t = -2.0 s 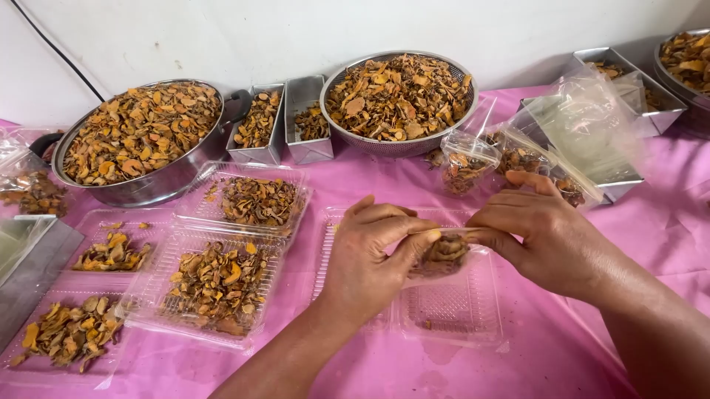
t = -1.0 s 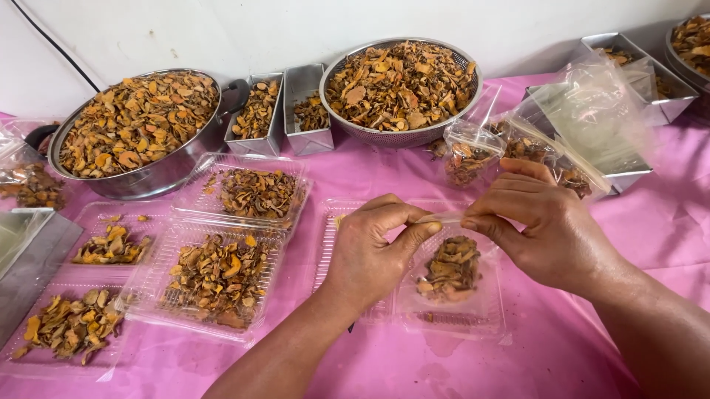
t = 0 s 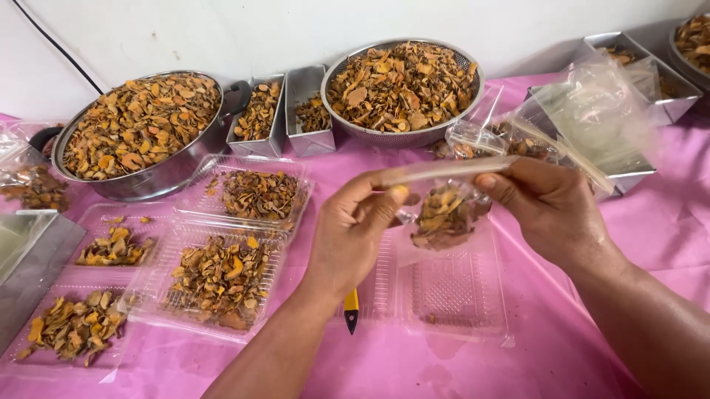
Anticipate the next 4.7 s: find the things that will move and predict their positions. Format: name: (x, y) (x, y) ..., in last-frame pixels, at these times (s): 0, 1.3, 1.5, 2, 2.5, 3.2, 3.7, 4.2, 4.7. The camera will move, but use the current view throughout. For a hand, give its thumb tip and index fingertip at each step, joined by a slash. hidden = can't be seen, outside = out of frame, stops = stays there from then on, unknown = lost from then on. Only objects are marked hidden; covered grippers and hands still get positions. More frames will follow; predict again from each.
clear zip bag of dried turmeric slices: (445, 213) (415, 176) (413, 179) (418, 187) (409, 173) (433, 199) (438, 193) (417, 172) (435, 177)
left hand: (400, 200)/(406, 179) (404, 217)/(418, 209) (408, 215)/(422, 210) (416, 224)/(422, 238) (416, 209)/(429, 223) (439, 226)/(406, 165) (434, 227)/(412, 167) (411, 212)/(407, 179) (448, 238)/(418, 163)
right hand: (480, 186)/(470, 176) (452, 192)/(462, 190) (453, 192)/(465, 188) (450, 193)/(460, 174) (458, 182)/(466, 174) (450, 203)/(461, 151) (462, 180)/(467, 169) (471, 167)/(469, 164) (466, 173)/(463, 171)

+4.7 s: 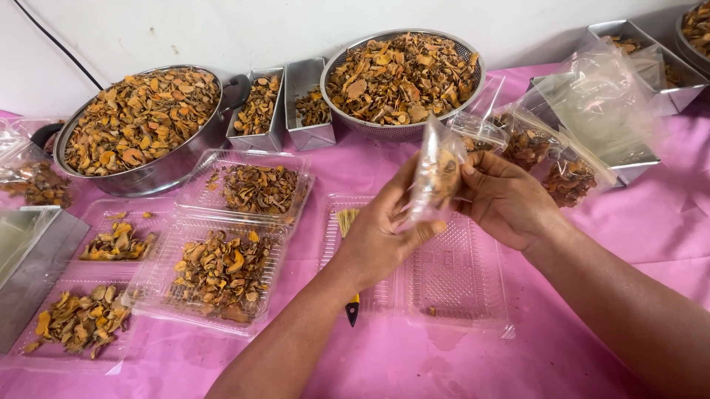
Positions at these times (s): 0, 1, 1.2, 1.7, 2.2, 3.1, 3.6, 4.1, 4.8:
clear zip bag of dried turmeric slices: (434, 174) (443, 198) (458, 201) (439, 188) (476, 172) (524, 161) (527, 176) stops
yellow-handled brush: (349, 255) (349, 255) (349, 255) (349, 255) (349, 255) (349, 255) (349, 255) (407, 276) (443, 294)
empty clear plastic clamshell tray: (406, 262) (406, 262) (406, 262) (406, 262) (406, 262) (406, 263) (427, 280) (443, 287) (436, 283)
left hand: (447, 235)/(417, 160) (465, 264)/(393, 149) (459, 252)/(397, 149) (434, 233)/(418, 180) (450, 255)/(407, 163) (437, 348)/(452, 325) (489, 365)/(478, 344) outside/(505, 381) (444, 349)/(454, 325)
right hand: (465, 169)/(462, 168) (445, 214)/(428, 187) (462, 211)/(448, 180) (484, 246)/(470, 170) (513, 170)/(501, 143) (548, 144)/(541, 101) (407, 286)/(374, 280) (424, 286)/(396, 286) (454, 250)/(435, 243)

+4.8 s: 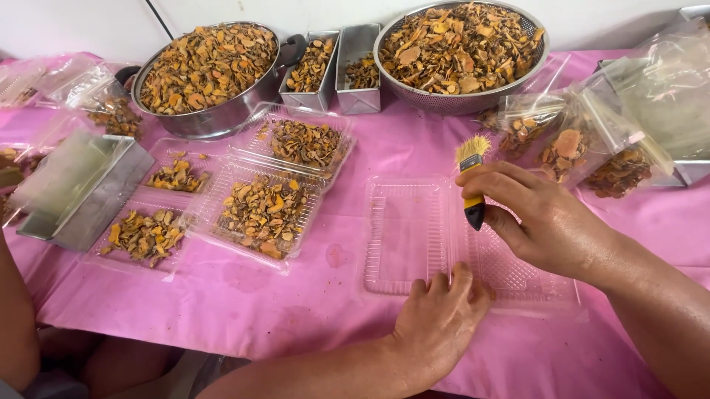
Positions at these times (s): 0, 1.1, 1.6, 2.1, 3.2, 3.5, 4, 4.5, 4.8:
yellow-handled brush: (473, 186) (485, 135) (395, 179) (370, 192) (508, 279) (578, 345) (560, 326) (615, 298) (543, 184)
empty clear plastic clamshell tray: (461, 244) (462, 317) hidden hidden (203, 184) (219, 166) (235, 163) stops
clear clamshell tray of dried turmeric slices: (280, 180) (280, 180) (280, 180) (288, 179) (419, 242) (477, 275) (499, 262) (491, 266) (492, 270)
left hand: (458, 309)/(472, 288) (439, 392)/outside unknown
right hand: (485, 208)/(467, 197) (478, 145)/(475, 129) (355, 197)/(340, 169) (345, 201)/(309, 190) (489, 298)/(450, 275) (533, 351)/(500, 334) (506, 340)/(480, 315) (579, 377)/(544, 293) (515, 207)/(521, 214)

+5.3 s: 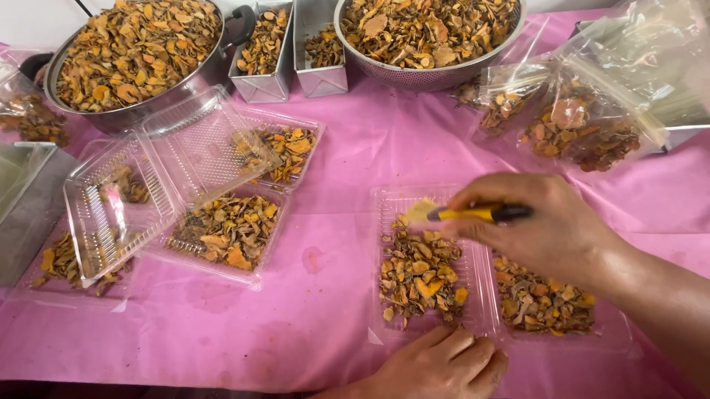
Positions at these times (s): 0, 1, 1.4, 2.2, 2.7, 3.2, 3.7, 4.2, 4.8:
yellow-handled brush: (466, 214) (422, 228) (456, 212) (552, 222) (538, 197) (514, 235) (544, 171) (529, 187) (522, 205)
clear clamshell tray of dried turmeric slices: (479, 269) (493, 265) stops
dried turmeric slice: hidden hidden hidden hidden (422, 257) (396, 246) (412, 209) (406, 210) (399, 211)
left hand: (488, 357)/(497, 353) (503, 367)/(501, 355) (509, 379)/(502, 355) (424, 284)/(428, 277) (405, 254)/(415, 271) (404, 262)/(409, 271) (410, 222)/(416, 219) (396, 247)/(420, 230) (424, 295)/(434, 307)
right hand: (448, 233)/(445, 216) (415, 251)/(419, 240) (448, 225)/(444, 216) (535, 235)/(522, 224) (521, 211)/(507, 203) (514, 252)/(492, 242) (545, 177)/(532, 176) (512, 192)/(504, 185) (511, 217)/(502, 205)

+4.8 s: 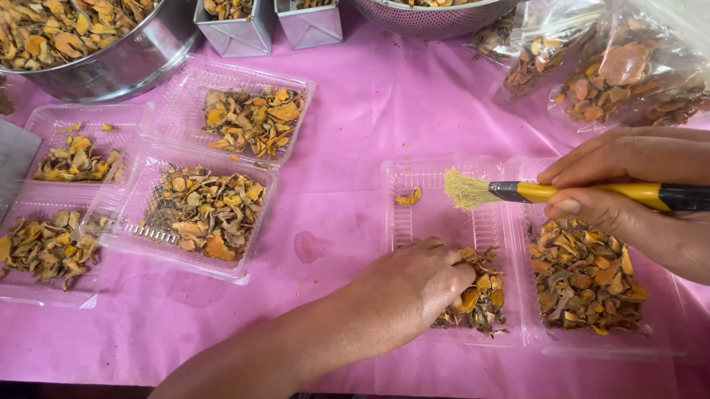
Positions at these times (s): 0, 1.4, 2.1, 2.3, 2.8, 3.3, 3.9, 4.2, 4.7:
yellow-handled brush: (571, 194) (564, 187) (569, 175) (572, 175) (576, 179) (585, 196) (610, 190) (622, 166) (506, 144)
left hand: (434, 289)/(447, 304) (430, 194)/(430, 170) (427, 190)/(428, 172) (428, 206)/(434, 191) (451, 321)/(482, 294) (439, 221)/(448, 206) (435, 190)/(435, 174) (432, 194)/(443, 191) (400, 233)/(411, 226)
right hand: (557, 210)/(542, 191) (568, 205)/(544, 203) (579, 175)/(556, 167) (592, 169)/(567, 165) (586, 178)/(567, 170) (590, 224)/(602, 182) (625, 193)/(604, 177) (598, 188)/(571, 166) (495, 163)/(483, 142)

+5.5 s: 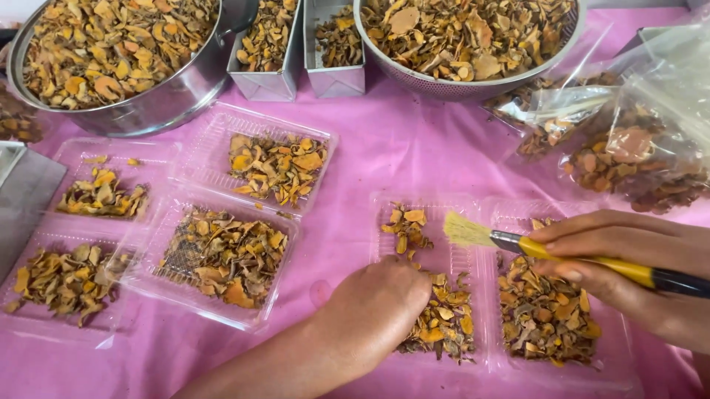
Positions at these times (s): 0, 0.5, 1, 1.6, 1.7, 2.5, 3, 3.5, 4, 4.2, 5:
yellow-handled brush: (571, 257) (563, 292) (566, 248) (571, 258) (574, 256) (570, 245) (519, 273) (469, 280) (539, 287) (547, 257) (578, 247)
dried turmeric slice: hidden (423, 224) (422, 234) (428, 245) stops
left hand: (383, 306)/(398, 313) (423, 243)/(428, 228) (412, 239)/(432, 225) (413, 333)/(435, 330) (414, 332)/(431, 336) (425, 226)/(423, 202) (389, 263)/(417, 215) (367, 326)/(382, 320) (383, 336)/(403, 342) (400, 333)/(429, 326) (436, 275)/(443, 277)
right hand: (567, 276)/(537, 253) (578, 306)/(548, 282) (569, 254)/(544, 241) (563, 270)/(540, 251) (567, 269)/(540, 250) (569, 261)/(546, 246) (508, 292)/(492, 273) (481, 294)/(452, 274) (538, 290)/(507, 277) (549, 267)/(516, 252) (624, 268)/(589, 242)

